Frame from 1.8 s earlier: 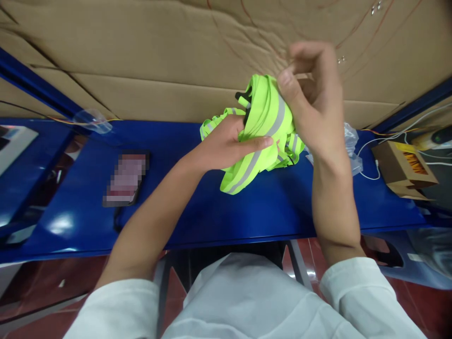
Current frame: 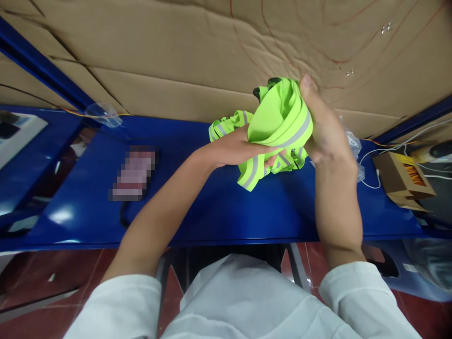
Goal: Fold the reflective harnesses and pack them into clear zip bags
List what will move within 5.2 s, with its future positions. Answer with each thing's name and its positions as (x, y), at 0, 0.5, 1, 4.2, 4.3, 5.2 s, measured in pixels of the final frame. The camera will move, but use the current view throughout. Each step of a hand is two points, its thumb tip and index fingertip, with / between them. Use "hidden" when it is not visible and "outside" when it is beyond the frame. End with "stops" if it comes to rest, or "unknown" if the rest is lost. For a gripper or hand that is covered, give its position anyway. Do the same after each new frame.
neon yellow reflective harness: (277, 127) (270, 128) (259, 143) (284, 152) (280, 158) (269, 150)
clear zip bag: hidden hidden hidden (304, 101) (286, 105) (268, 114)
left hand: (285, 154)/(279, 161) (290, 157)/(278, 164) (275, 180)/(279, 183) (285, 156)/(287, 131) (284, 160)/(287, 134) (274, 156)/(280, 133)
right hand: (293, 74)/(276, 105) (263, 148)/(267, 96) (256, 173)/(247, 117) (295, 141)/(292, 119) (284, 147)/(282, 125) (290, 132)/(275, 126)

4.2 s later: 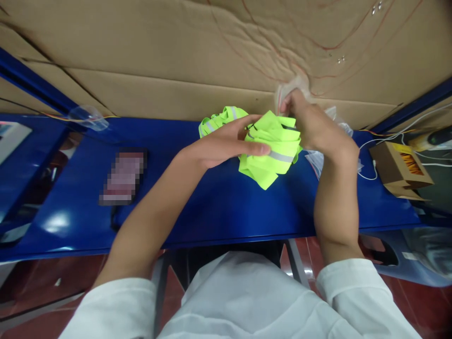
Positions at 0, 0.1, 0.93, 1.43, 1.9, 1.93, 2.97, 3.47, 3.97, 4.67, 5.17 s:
neon yellow reflective harness: (271, 149) (268, 155) (257, 148) (258, 150) (258, 145) (258, 145) (250, 94) (257, 92) (247, 105) (229, 150) (226, 148)
clear zip bag: (291, 94) (272, 100) (254, 110) (274, 98) (269, 104) (270, 102) (243, 35) (242, 31) (203, 60) (214, 127) (200, 112)
left hand: (271, 153)/(275, 127) (270, 158)/(275, 130) (262, 154)/(268, 130) (261, 145)/(266, 131) (264, 144)/(262, 126) (264, 143)/(261, 126) (228, 69)/(231, 97) (244, 84)/(250, 81) (246, 90)/(251, 83) (242, 163)/(241, 143) (238, 162)/(230, 142)
right hand: (285, 137)/(280, 114) (273, 143)/(269, 121) (278, 128)/(262, 123) (281, 122)/(270, 122) (270, 114)/(265, 116) (269, 115)/(263, 117) (237, 128)/(239, 87) (249, 102)/(259, 66) (255, 115)/(274, 82) (236, 162)/(237, 149) (242, 159)/(242, 158)

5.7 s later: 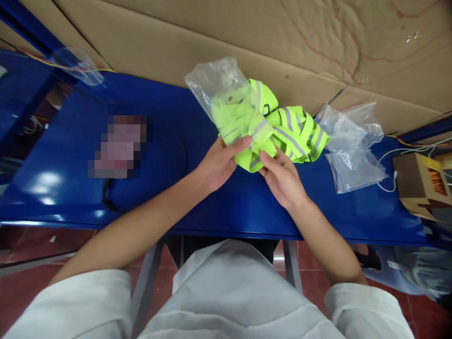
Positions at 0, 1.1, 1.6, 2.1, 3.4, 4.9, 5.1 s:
neon yellow reflective harness: (244, 127) (241, 124) (251, 125) (272, 135) (250, 192) (249, 196) (249, 197)
clear zip bag: (226, 102) (238, 124) (251, 124) (273, 130) (250, 188) stops
left hand: (259, 140)/(258, 127) (268, 155)/(270, 152) (262, 164)/(270, 146) (269, 171)/(272, 159) (256, 154)/(258, 168) (252, 161)/(254, 168) (253, 161)/(254, 168)
right hand: (259, 151)/(255, 148) (287, 137)/(254, 151) (273, 146)/(282, 132) (267, 170)/(266, 152) (279, 157)/(272, 167) (275, 167)/(280, 174) (275, 167)/(278, 173)

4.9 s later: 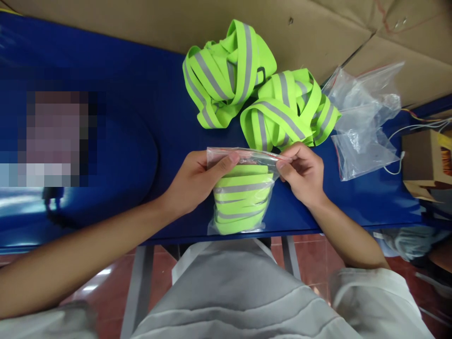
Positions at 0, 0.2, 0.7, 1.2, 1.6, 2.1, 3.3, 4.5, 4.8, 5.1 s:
neon yellow reflective harness: (242, 198) (243, 199) (243, 199) (243, 198) (241, 195) (241, 197) (244, 203) (246, 206) stops
clear zip bag: (242, 191) (242, 191) (242, 192) (242, 191) (240, 187) (241, 189) (244, 195) (246, 200) stops
left hand: (244, 154)/(248, 160) (245, 153)/(248, 160) (246, 155)/(248, 160) (245, 158)/(249, 159) (240, 150)/(247, 152) (241, 153)/(248, 155) (253, 162)/(258, 161) (256, 168)/(263, 167) (257, 168)/(263, 166) (251, 166)/(255, 164)
right hand: (276, 160)/(281, 166) (275, 160)/(279, 165) (276, 159)/(280, 166) (276, 163)/(282, 169) (282, 160)/(285, 162) (279, 162)/(284, 165) (270, 166)/(275, 170) (259, 172)/(268, 172) (259, 172)/(266, 172) (259, 171)/(263, 171)

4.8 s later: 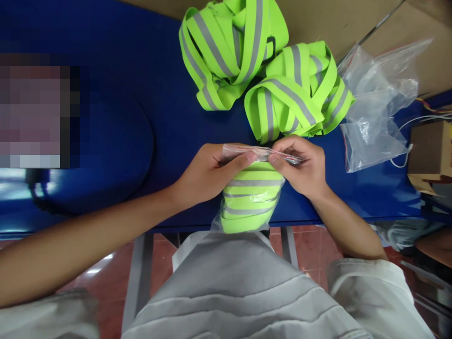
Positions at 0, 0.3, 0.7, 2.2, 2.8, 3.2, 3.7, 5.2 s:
neon yellow reflective harness: (251, 196) (251, 195) (251, 196) (252, 201) (252, 204) (251, 211) (248, 215) (240, 222)
clear zip bag: (251, 189) (250, 190) (251, 191) (251, 197) (251, 201) (252, 209) (248, 212) (241, 217)
left hand: (264, 154)/(269, 154) (258, 152)/(261, 151) (256, 154)/(254, 156) (255, 157)/(257, 155) (251, 159)/(259, 164) (256, 167)/(264, 172) (257, 168)/(264, 173) (258, 176)/(260, 180)
right hand: (265, 160)/(272, 159) (265, 158)/(269, 159) (264, 158)/(268, 158) (260, 160)/(263, 160) (268, 164)/(267, 164) (264, 184)/(265, 176) (266, 181)/(258, 174) (261, 182)/(264, 176)

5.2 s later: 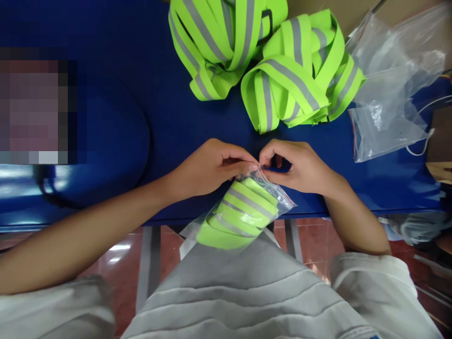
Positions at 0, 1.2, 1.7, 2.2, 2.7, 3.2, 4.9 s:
neon yellow reflective harness: (239, 215) (238, 208) (235, 198) (234, 192) (238, 176) (240, 176) outside
clear zip bag: (240, 210) (238, 204) (233, 198) (233, 192) (236, 176) (238, 171) outside
left hand: (256, 167)/(259, 171) (258, 155)/(252, 158) (255, 141)/(249, 146) (254, 129)/(241, 141) (245, 119)/(243, 129) (236, 144)/(240, 118) outside
right hand: (260, 173)/(263, 167) (255, 163)/(258, 162) (259, 155)/(259, 154) (261, 153)/(260, 149) (268, 134)/(268, 138) (286, 130)/(276, 131) (265, 136)/(265, 141)

